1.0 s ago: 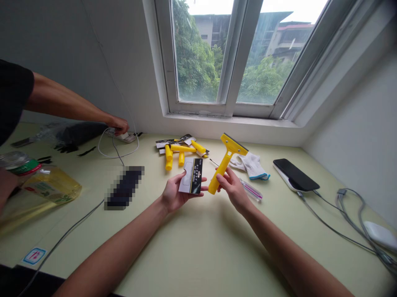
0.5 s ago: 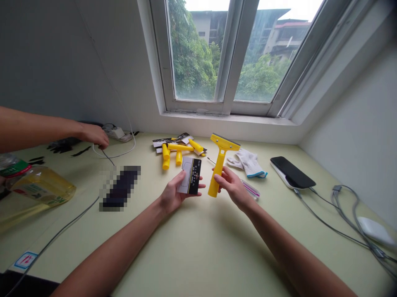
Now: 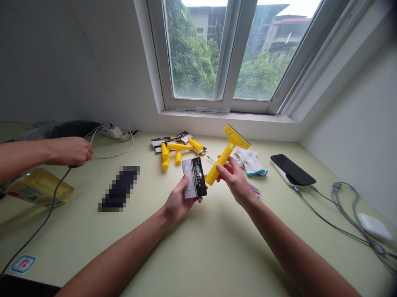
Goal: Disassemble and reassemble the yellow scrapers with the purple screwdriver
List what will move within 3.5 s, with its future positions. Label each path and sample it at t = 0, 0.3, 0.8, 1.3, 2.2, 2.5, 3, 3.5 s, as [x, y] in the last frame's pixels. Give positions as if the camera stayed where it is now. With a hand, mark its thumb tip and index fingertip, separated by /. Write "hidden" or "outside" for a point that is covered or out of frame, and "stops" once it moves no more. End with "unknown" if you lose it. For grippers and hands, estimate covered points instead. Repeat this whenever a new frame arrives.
yellow scraper: [225, 157] [222, 154] [217, 154] [217, 160] [217, 168] [195, 205] [187, 211] [196, 196]
black and white cardboard sleeve: [194, 177] [198, 180] [201, 182] [197, 183] [205, 189] [203, 187] [196, 178] [193, 166]
left hand: [188, 175]/[200, 173] [192, 177]/[203, 174] [201, 184]/[202, 175] [198, 186]/[201, 178] [206, 195]/[208, 186] [202, 191]/[204, 183] [196, 180]/[197, 175] [187, 165]/[189, 161]
right hand: [218, 164]/[219, 160] [210, 165]/[212, 161] [208, 167]/[205, 165] [206, 172]/[204, 168] [226, 151]/[227, 152] [205, 170]/[207, 173] [205, 172]/[201, 163] [208, 166]/[208, 172]

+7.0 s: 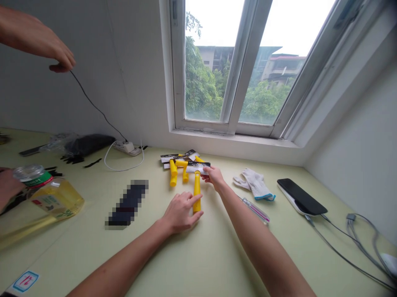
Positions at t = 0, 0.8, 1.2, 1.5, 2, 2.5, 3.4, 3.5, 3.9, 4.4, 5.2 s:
yellow scraper: [197, 186] [201, 210] [202, 210] [202, 212] [201, 212] [201, 212] [201, 212] [201, 212] [200, 212] [203, 202] [217, 176]
black and white cardboard sleeve: [198, 167] [203, 190] [205, 190] [205, 190] [205, 190] [205, 190] [205, 190] [205, 190] [205, 190] [203, 184] [216, 162]
left hand: [201, 213]/[202, 197] [202, 249]/[207, 229] [202, 250]/[207, 226] [198, 226]/[204, 215] [193, 208]/[199, 196] [190, 202]/[193, 187] [188, 203]/[193, 195] [189, 205]/[194, 198] [188, 201]/[192, 198] [188, 199]/[192, 196] [207, 169]/[215, 162]
right hand: [202, 167]/[201, 168] [210, 189]/[217, 197] [226, 191]/[231, 199] [247, 218]/[255, 229] [251, 212]/[246, 198] [255, 211]/[251, 198] [248, 217]/[243, 211] [247, 218]/[242, 212] [200, 221]/[201, 205] [201, 210]/[199, 207] [217, 184]/[211, 180]

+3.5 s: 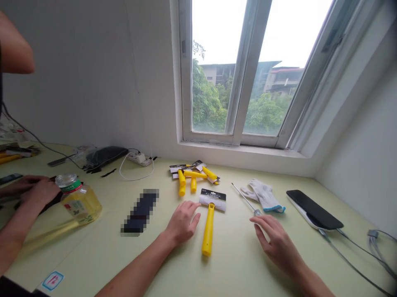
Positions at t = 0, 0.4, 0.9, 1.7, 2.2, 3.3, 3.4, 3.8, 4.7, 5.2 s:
yellow scraper: [210, 222] [210, 221] [212, 211] [225, 185] [223, 173] [222, 177] stops
black and white cardboard sleeve: [213, 200] [213, 200] [211, 193] [223, 172] [220, 163] [219, 166] stops
yellow scraper: [208, 173] [208, 173] [208, 173] [208, 173] [208, 173] [206, 171] [208, 174] [221, 210] [223, 237] [226, 239]
black and white cardboard sleeve: [199, 165] [199, 165] [199, 165] [199, 165] [199, 165] [199, 166] [201, 169] [211, 192] [223, 207] [225, 210]
left hand: [199, 213]/[203, 206] [197, 209]/[201, 207] [198, 207]/[201, 205] [215, 178]/[222, 172] [208, 211]/[215, 207] [206, 199]/[208, 194] [203, 191]/[202, 186] [205, 193]/[208, 196] [223, 211]/[222, 209] [226, 218]/[221, 209]
right hand: [257, 228]/[251, 222] [209, 229]/[210, 214] [210, 219]/[208, 216] [225, 193]/[219, 189] [222, 174]/[219, 172] [211, 176]/[213, 177] [214, 182]/[217, 182] [229, 225]/[229, 221] [235, 207]/[234, 203] [236, 211]/[235, 206]

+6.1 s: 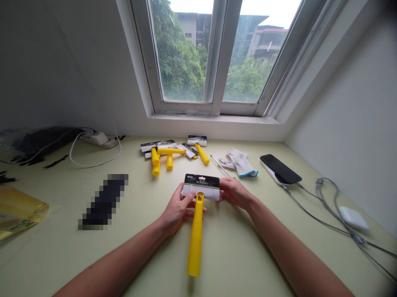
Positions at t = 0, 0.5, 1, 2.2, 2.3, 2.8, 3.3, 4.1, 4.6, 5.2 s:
yellow scraper: [198, 217] [198, 216] [200, 207] [203, 215] [203, 215] [206, 215] [205, 195] [214, 188] [213, 190] [216, 186]
black and white cardboard sleeve: [201, 186] [201, 186] [199, 183] [199, 192] [199, 192] [201, 202] [203, 201] [213, 221] [213, 223] [213, 216]
left hand: [197, 190]/[196, 187] [196, 190]/[196, 187] [196, 190]/[197, 185] [179, 177]/[200, 180] [181, 178]/[202, 183] [184, 184]/[204, 189] [188, 188]/[200, 181] [199, 203]/[211, 203] [208, 228]/[214, 209] [206, 231]/[213, 201]
right hand: [214, 181]/[209, 187] [213, 184]/[212, 189] [213, 171]/[212, 177] [209, 172]/[212, 182] [209, 172]/[213, 182] [213, 169]/[214, 178] [219, 164]/[218, 172] [230, 158]/[228, 165] [228, 159]/[226, 166] [234, 156]/[232, 164]

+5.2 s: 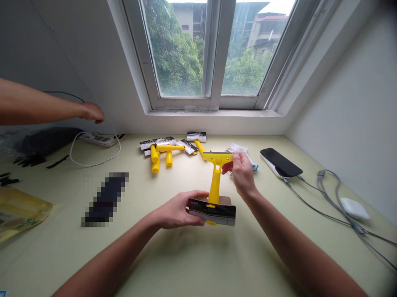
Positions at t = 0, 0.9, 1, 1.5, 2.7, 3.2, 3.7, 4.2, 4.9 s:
yellow scraper: [215, 181] [217, 166] [219, 168] [219, 184] [197, 193] [198, 193] [199, 196] stops
black and white cardboard sleeve: [212, 211] [208, 195] [213, 209] [179, 183] [172, 182] stops
purple screwdriver: [237, 178] [237, 178] [237, 178] [237, 178] [233, 177] [260, 163] [241, 152] [236, 155] [231, 155]
left hand: [205, 226]/[212, 196] [203, 208]/[211, 200] [203, 210]/[213, 208] [171, 185]/[171, 184] [206, 198]/[202, 189] [205, 191]/[200, 198] [204, 197]/[203, 194] stops
right hand: [233, 150]/[231, 158] [218, 159]/[215, 160] [222, 155]/[219, 156] [216, 174]/[212, 174] [237, 188]/[236, 173] [277, 154]/[280, 150] [251, 138]/[249, 131] [248, 141]/[245, 135] [235, 146]/[237, 134]

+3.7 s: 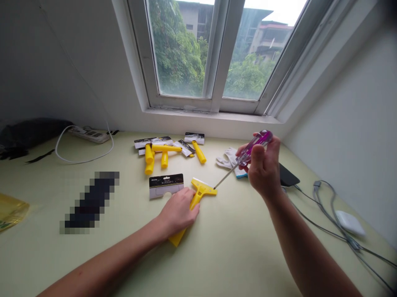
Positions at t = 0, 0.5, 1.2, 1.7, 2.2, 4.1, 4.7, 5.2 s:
yellow scraper: [194, 203] [194, 203] [194, 203] [195, 203] [193, 204] [191, 209] stops
purple screwdriver: [242, 160] [235, 163] [232, 162] [233, 159] [233, 165] hidden [232, 163] [233, 170]
left hand: [199, 204]/[198, 200] [199, 204]/[197, 204] [199, 203]/[197, 203] [200, 204]/[197, 204] [199, 205]/[193, 208] [198, 214]/[200, 203] [199, 210]/[200, 202] [198, 214]/[199, 206]
right hand: [255, 145]/[252, 137] [252, 149]/[248, 142] [237, 153]/[239, 140] [236, 138]/[243, 143] [239, 142]/[242, 137] unknown

